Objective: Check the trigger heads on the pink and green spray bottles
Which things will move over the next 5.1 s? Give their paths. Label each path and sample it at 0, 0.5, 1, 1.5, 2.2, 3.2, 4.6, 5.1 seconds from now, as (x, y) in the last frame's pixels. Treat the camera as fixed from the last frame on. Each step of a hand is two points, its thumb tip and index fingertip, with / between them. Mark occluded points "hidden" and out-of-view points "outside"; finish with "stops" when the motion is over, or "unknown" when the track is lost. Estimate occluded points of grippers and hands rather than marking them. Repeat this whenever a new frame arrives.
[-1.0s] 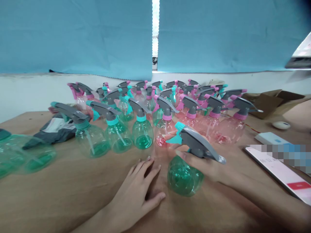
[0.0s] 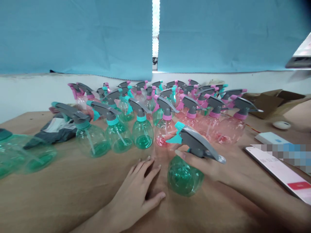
right hand: (178, 152)/(175, 153) (178, 153)/(174, 153) (178, 153)/(176, 156) (181, 152)/(183, 150) (179, 149)/(183, 158) (172, 152)/(174, 157) (177, 156)/(173, 159) (181, 155)/(175, 155)

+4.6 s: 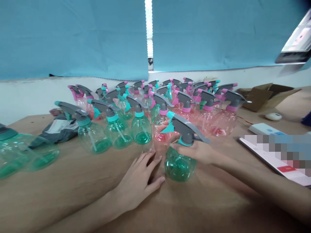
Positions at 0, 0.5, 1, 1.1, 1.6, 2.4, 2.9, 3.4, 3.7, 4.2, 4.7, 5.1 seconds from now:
right hand: (173, 145)/(169, 148) (176, 144)/(170, 144) (171, 142)/(168, 144) (170, 142)/(168, 145) (172, 142)/(172, 150) (172, 143)/(171, 149) (171, 142)/(173, 151) (174, 144)/(176, 151) (174, 148)/(171, 154) (172, 149)/(170, 156) (172, 148)/(169, 154) (173, 148)/(172, 154)

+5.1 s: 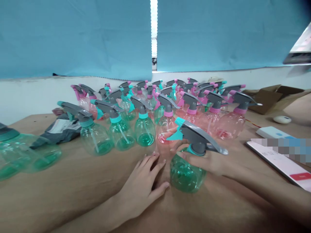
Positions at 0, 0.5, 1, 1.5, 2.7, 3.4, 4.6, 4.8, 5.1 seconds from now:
green spray bottle with grey and turquoise trigger head: (191, 158) (191, 157) (190, 157) (192, 157) (137, 170) (56, 166) (60, 144) (59, 139) (59, 139)
pale green spray bottle with grey and dull teal trigger head: (92, 131) (92, 131) (92, 131) (92, 131) (92, 131) (92, 131) (87, 146) (86, 157) (116, 167)
left hand: (167, 185)/(166, 161) (167, 185)/(166, 161) (166, 184)/(166, 161) (166, 183)/(166, 161) (125, 205)/(119, 172) (35, 188)/(27, 166) (50, 165)/(33, 144) (66, 187)/(61, 160) (112, 196)/(108, 162)
right hand: (180, 153)/(178, 159) (180, 152)/(174, 157) (180, 152)/(180, 159) (185, 151)/(182, 151) (111, 170)/(103, 147) outside/(26, 150) (60, 132)/(85, 126) (54, 146)/(80, 134) (81, 162)/(108, 151)

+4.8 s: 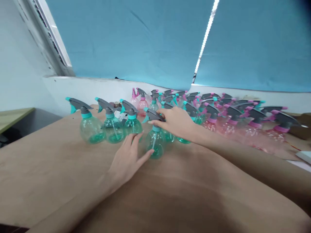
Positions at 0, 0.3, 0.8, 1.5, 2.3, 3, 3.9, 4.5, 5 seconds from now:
pale green spray bottle with grey and dull teal trigger head: (155, 135) (176, 146) (227, 155) (232, 147) (233, 147) (233, 147) (236, 147) stops
left hand: (152, 149)/(145, 132) (180, 162)/(171, 141) (235, 175)/(223, 149) (219, 171)/(210, 150) (211, 169)/(205, 152) unknown
right hand: (152, 121)/(158, 118) (178, 131)/(185, 131) (236, 153)/(229, 134) (229, 138)/(221, 126) (227, 137)/(223, 135) (226, 137)/(225, 137) (228, 137)/(225, 137) (231, 138)/(226, 136) (232, 138)/(223, 130)

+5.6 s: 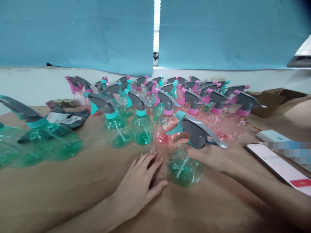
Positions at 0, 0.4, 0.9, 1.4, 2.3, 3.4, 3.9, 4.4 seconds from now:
right hand: (180, 145)/(173, 145) (178, 146)/(170, 144) (181, 148)/(167, 130) (186, 148)/(197, 149) (179, 146)/(168, 122) (181, 146)/(173, 141) (181, 147)/(172, 136) (185, 147)/(191, 149)

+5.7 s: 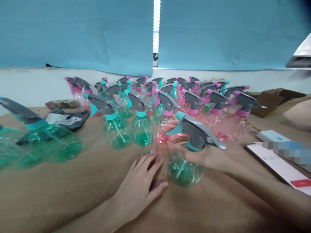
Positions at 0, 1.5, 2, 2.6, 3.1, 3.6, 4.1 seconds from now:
right hand: (177, 147)/(167, 124) (181, 148)/(172, 146) (181, 148)/(175, 147) (180, 148)/(178, 145) (180, 148)/(181, 147) (180, 147)/(178, 145) (180, 148)/(180, 149)

